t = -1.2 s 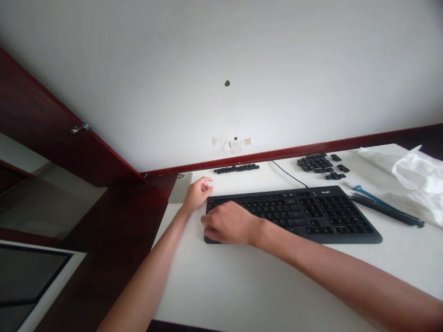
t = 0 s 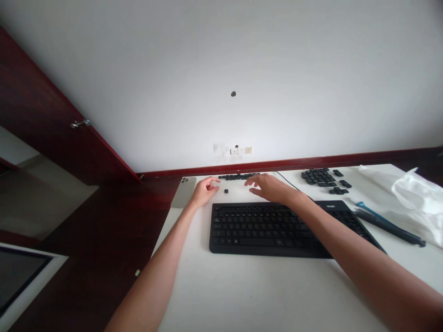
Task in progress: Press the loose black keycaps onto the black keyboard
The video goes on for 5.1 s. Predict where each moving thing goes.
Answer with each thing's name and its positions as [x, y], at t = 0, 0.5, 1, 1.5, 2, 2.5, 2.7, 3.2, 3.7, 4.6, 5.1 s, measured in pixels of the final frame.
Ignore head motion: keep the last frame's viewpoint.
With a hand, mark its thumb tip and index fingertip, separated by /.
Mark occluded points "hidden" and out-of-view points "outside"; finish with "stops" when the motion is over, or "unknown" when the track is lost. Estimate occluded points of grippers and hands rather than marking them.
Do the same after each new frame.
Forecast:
small black keycap: [226, 191] [226, 190] [235, 195] [228, 205] [225, 211] hidden hidden hidden hidden hidden hidden
small black keycap: [220, 177] [220, 177] [220, 177] [220, 177] [220, 177] [220, 177] [220, 177] [220, 177] [220, 177] [224, 183] [225, 188]
left hand: [219, 188]/[221, 185] [216, 188]/[220, 187] [217, 188]/[220, 187] [216, 188]/[220, 188] [216, 189]/[220, 188] [216, 189]/[220, 189] [216, 189]/[221, 189] [218, 190]/[221, 190] [218, 189]/[223, 181] [219, 189]/[225, 185] [229, 192]/[225, 189]
right hand: [251, 189]/[245, 186] [241, 193]/[225, 189] [238, 196]/[235, 198] [234, 206]/[227, 206] [230, 212]/[225, 213] unknown

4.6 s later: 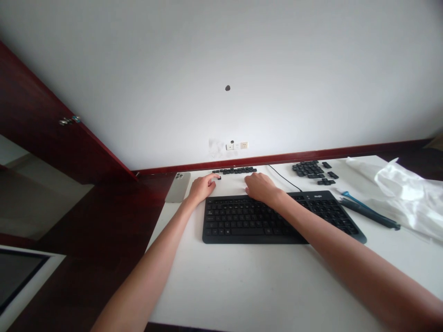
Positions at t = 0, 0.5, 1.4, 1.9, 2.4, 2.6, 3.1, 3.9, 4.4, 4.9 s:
small black keycap: [219, 178] [221, 183] [222, 191] [221, 199] [222, 203] [223, 206] hidden hidden hidden hidden
left hand: [213, 183]/[219, 179] [223, 186]/[219, 183] [222, 192]/[222, 191] [220, 186]/[221, 181] [218, 185]/[220, 184] [218, 185]/[220, 184] [218, 185]/[220, 184] [217, 185]/[220, 185] [217, 184]/[220, 183] [217, 183]/[218, 180]
right hand: [249, 187]/[250, 186] [248, 185]/[249, 185] [225, 192]/[224, 193] [229, 202]/[222, 201] [230, 205]/[223, 205] [228, 204]/[225, 207] [229, 202]/[232, 210] [227, 211]/[227, 220] [242, 189]/[238, 189] [262, 188]/[254, 181]

